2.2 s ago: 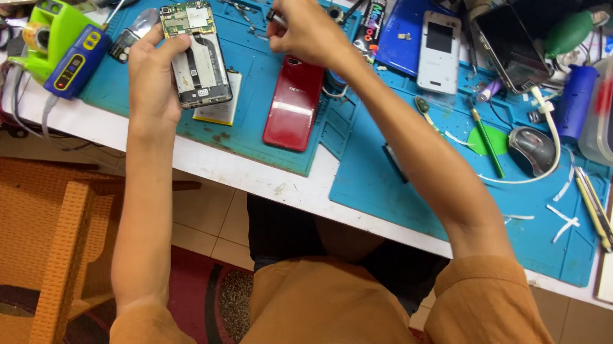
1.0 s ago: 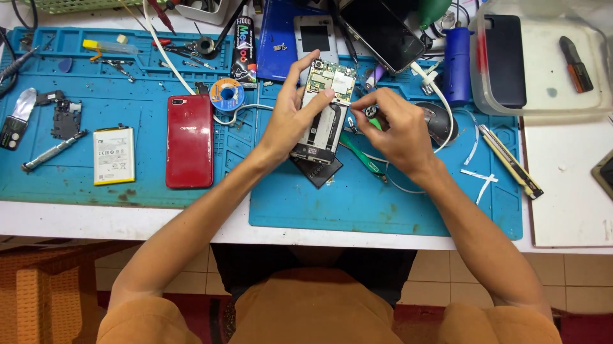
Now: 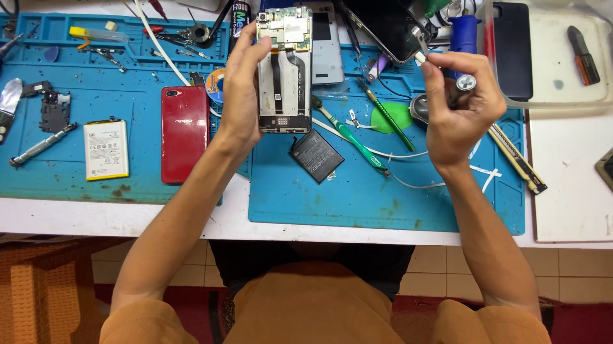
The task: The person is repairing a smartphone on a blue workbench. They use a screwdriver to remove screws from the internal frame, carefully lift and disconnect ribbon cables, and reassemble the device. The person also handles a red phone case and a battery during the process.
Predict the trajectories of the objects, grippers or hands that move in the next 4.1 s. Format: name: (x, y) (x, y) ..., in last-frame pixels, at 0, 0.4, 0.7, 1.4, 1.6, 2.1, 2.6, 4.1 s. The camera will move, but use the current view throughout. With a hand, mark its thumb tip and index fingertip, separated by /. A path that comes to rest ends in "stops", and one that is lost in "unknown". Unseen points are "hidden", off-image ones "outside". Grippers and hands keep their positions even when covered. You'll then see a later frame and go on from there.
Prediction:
opened smartphone with exposed circuit board: (284, 70) (308, 94) (318, 102) (332, 116) (332, 117) (334, 118) (334, 118) (282, 68)
silver precision screwdriver: (460, 89) (471, 85) (418, 102) (378, 132) (377, 133) (374, 134) (369, 136) (327, 161)
small metal connector bracket: (420, 48) (432, 50) (401, 66) (338, 98) (338, 100) (337, 101) (337, 103) hidden
left hand: (263, 45)/(264, 23) (300, 101)/(304, 46) (317, 101)/(309, 50) (329, 109)/(340, 65) (331, 109)/(342, 65) (330, 108)/(342, 62) (331, 103)/(342, 60) (265, 53)/(250, 18)
right hand: (430, 60)/(434, 60) (439, 57)/(445, 54) (385, 84)/(388, 79) (355, 107)/(349, 104) (353, 108)/(347, 106) (352, 109)/(346, 108) (355, 110)/(348, 111) (304, 184)/(322, 132)

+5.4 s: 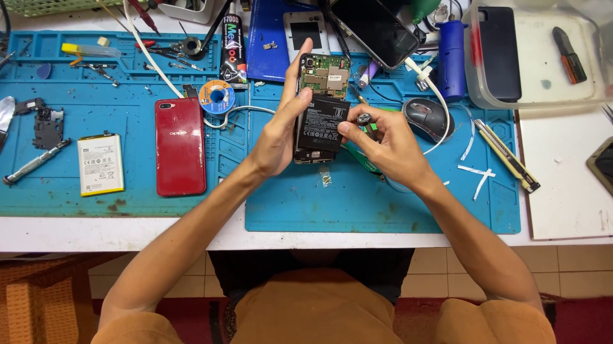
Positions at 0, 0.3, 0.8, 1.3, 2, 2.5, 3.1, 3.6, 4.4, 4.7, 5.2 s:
opened smartphone with exposed circuit board: (321, 107) (323, 109) (330, 112) (336, 121) (340, 126) (315, 99) (290, 83) (290, 85) (290, 87) (310, 106) (328, 125)
silver precision screwdriver: (366, 124) (365, 125) (378, 113) (388, 108) (381, 109) (385, 114) (348, 136) (336, 143) (361, 120) (354, 135) (359, 144)
black phone battery: (324, 124) (324, 127) (329, 128) (334, 136) (338, 142) (317, 116) (293, 97) (291, 99) (292, 99) (309, 119) (325, 139)
left hand: (308, 89)/(308, 41) (310, 92)/(312, 43) (335, 123)/(325, 71) (332, 111)/(342, 80) (338, 117)/(351, 90) (316, 90)/(317, 68) (285, 70)/(279, 43) (284, 70)/(282, 46) (286, 72)/(282, 47) (311, 98)/(311, 67) (327, 127)/(338, 82)
right hand: (338, 124)/(346, 136) (336, 125)/(343, 139) (349, 112)/(354, 108) (359, 108)/(358, 105) (341, 112)/(346, 105) (350, 118)/(355, 114) (330, 146)/(337, 131) (337, 146)/(339, 135) (357, 128)/(365, 119) (349, 129)/(345, 124) (360, 122)/(344, 114)

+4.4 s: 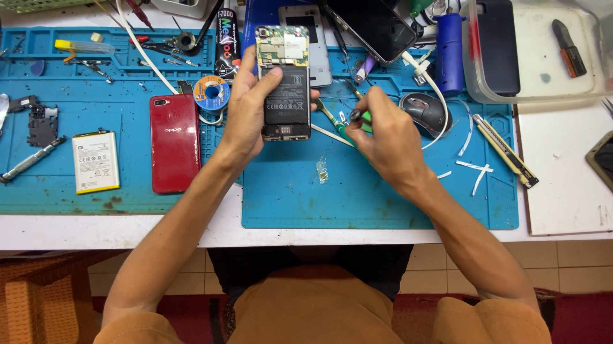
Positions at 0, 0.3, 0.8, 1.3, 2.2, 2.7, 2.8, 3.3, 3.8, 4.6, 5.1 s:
opened smartphone with exposed circuit board: (284, 83) (305, 103) (324, 122) stops
silver precision screwdriver: (357, 117) (350, 132) (355, 141) (351, 148) stops
black phone battery: (285, 96) (303, 116) (319, 136) (319, 141) stops
left hand: (280, 69)/(277, 43) (306, 95)/(306, 64) (322, 124)/(333, 79) (323, 123)/(336, 82) stops
right hand: (354, 125)/(362, 116) (345, 126)/(340, 121) (356, 119)/(339, 110) (363, 125)/(334, 110) (367, 128)/(335, 109) (365, 127)/(333, 110) (362, 126)/(333, 110) (362, 124)/(334, 109) (365, 127)/(332, 110) stops

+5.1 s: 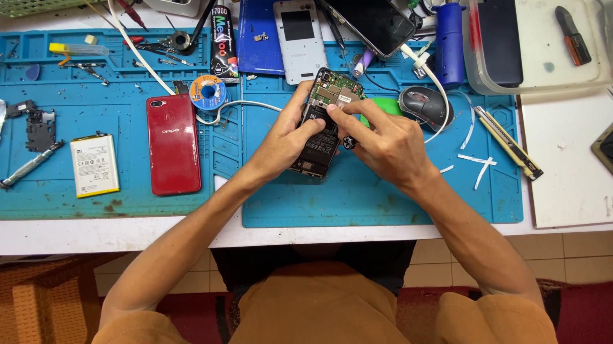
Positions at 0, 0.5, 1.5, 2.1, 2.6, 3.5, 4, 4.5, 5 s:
opened smartphone with exposed circuit board: (323, 123) (322, 124) (325, 124) (325, 124) (322, 128) (330, 134) (327, 137) (325, 130) (326, 130)
silver precision screwdriver: (351, 143) (349, 145) (389, 108) (397, 98) (388, 105) (358, 133) (366, 130) (394, 102) (394, 104)
black phone battery: (318, 139) (317, 139) (321, 137) (321, 138) (320, 141) (325, 153) (323, 154) (322, 141) (324, 142)
small metal connector bracket: (322, 105) (324, 106) (330, 109) (331, 110) (327, 113) (334, 121) (340, 134) (339, 155) (340, 192)
left hand: (322, 119)/(336, 77) (320, 112)/(341, 81) (321, 102)/(334, 84) (321, 104)/(329, 88) (316, 127)/(331, 88) (321, 147)/(344, 99) (321, 144)/(338, 96) (320, 104)/(335, 89) (320, 102)/(334, 99)
right hand: (365, 124)/(330, 106) (367, 126)/(330, 106) (360, 88)/(360, 75) (350, 95)/(363, 86) (350, 95)/(357, 80) (334, 120)/(330, 109) (332, 131)/(334, 127) (354, 93)/(358, 81) (356, 93)/(360, 81)

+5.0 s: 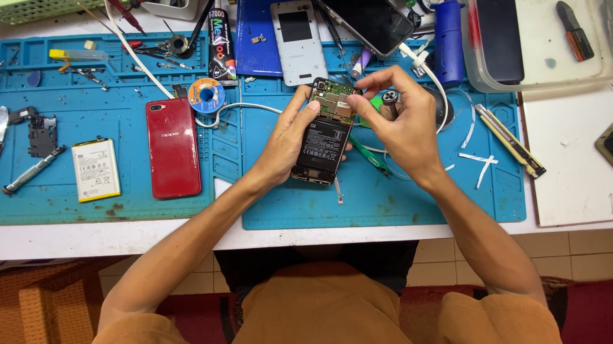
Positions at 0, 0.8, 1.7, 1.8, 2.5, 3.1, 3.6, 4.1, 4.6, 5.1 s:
opened smartphone with exposed circuit board: (324, 132) (331, 142) (330, 144) (330, 144) (277, 95) (301, 118) (303, 117) (322, 132) stops
silver precision screwdriver: (392, 104) (397, 108) (393, 112) (392, 110) (350, 179) (381, 135) (367, 146) (362, 146) (359, 150) (357, 151)
black phone battery: (322, 144) (326, 155) (327, 155) (326, 156) (278, 106) (300, 131) (304, 129) (319, 145) stops
small metal connector bracket: (338, 191) (338, 191) (338, 191) (338, 191) (334, 187) (324, 124) (316, 121) (317, 112) stops
left hand: (317, 104)/(331, 101) (326, 111)/(340, 117) (340, 114)/(355, 97) (340, 113)/(353, 87) (259, 58)/(261, 71) (295, 82)/(300, 86) (288, 83)/(299, 70) (298, 89)/(316, 71) (298, 94)/(328, 77) (301, 97)/(327, 79)
right hand: (353, 94)/(357, 82) (351, 101)/(350, 108) (343, 113)/(346, 115) (340, 113)/(342, 115) (337, 208)/(338, 172) (340, 130)/(341, 125) (344, 119)/(336, 128) (340, 116)/(331, 125) (343, 119)/(334, 125) (343, 122)/(331, 124)

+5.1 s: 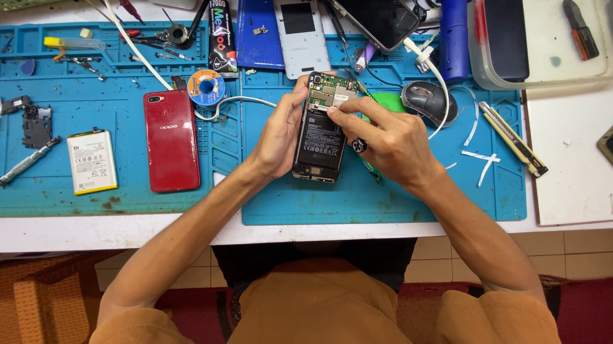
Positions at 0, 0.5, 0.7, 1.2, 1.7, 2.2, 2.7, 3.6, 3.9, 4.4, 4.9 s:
opened smartphone with exposed circuit board: (325, 127) (325, 126) (325, 127) (328, 126) (336, 134) (343, 148) (345, 152) (331, 134) (322, 133) (325, 137) (326, 138)
silver precision screwdriver: (360, 145) (359, 146) (359, 144) (403, 101) (402, 100) (401, 103) (400, 102) (395, 94) (407, 83) (389, 88) (385, 88)
black phone battery: (321, 140) (321, 140) (322, 140) (326, 139) (332, 147) (336, 160) (339, 165) (327, 147) (319, 145) (321, 150) (322, 150)
small metal connector bracket: (321, 108) (322, 106) (324, 106) (331, 107) (339, 117) (351, 136) (354, 140) (336, 116) (328, 113) hidden hidden
left hand: (304, 89)/(331, 71) (313, 101)/(330, 71) (310, 104)/(322, 76) (324, 100)/(336, 76) (334, 109)/(348, 78) (345, 125)/(360, 81) (345, 134)/(370, 89) (330, 108)/(332, 64) (321, 103)/(317, 50) (341, 115)/(350, 116) (348, 127)/(350, 123)
right hand: (347, 116)/(334, 117) (346, 119)/(337, 118) (349, 116)/(338, 116) (366, 86)/(368, 65) (359, 95)/(363, 104) (357, 102)/(367, 118) (359, 102)/(363, 117) (358, 101)/(360, 85) (402, 72)/(394, 37) (406, 58)/(393, 49) (395, 62)/(391, 59)

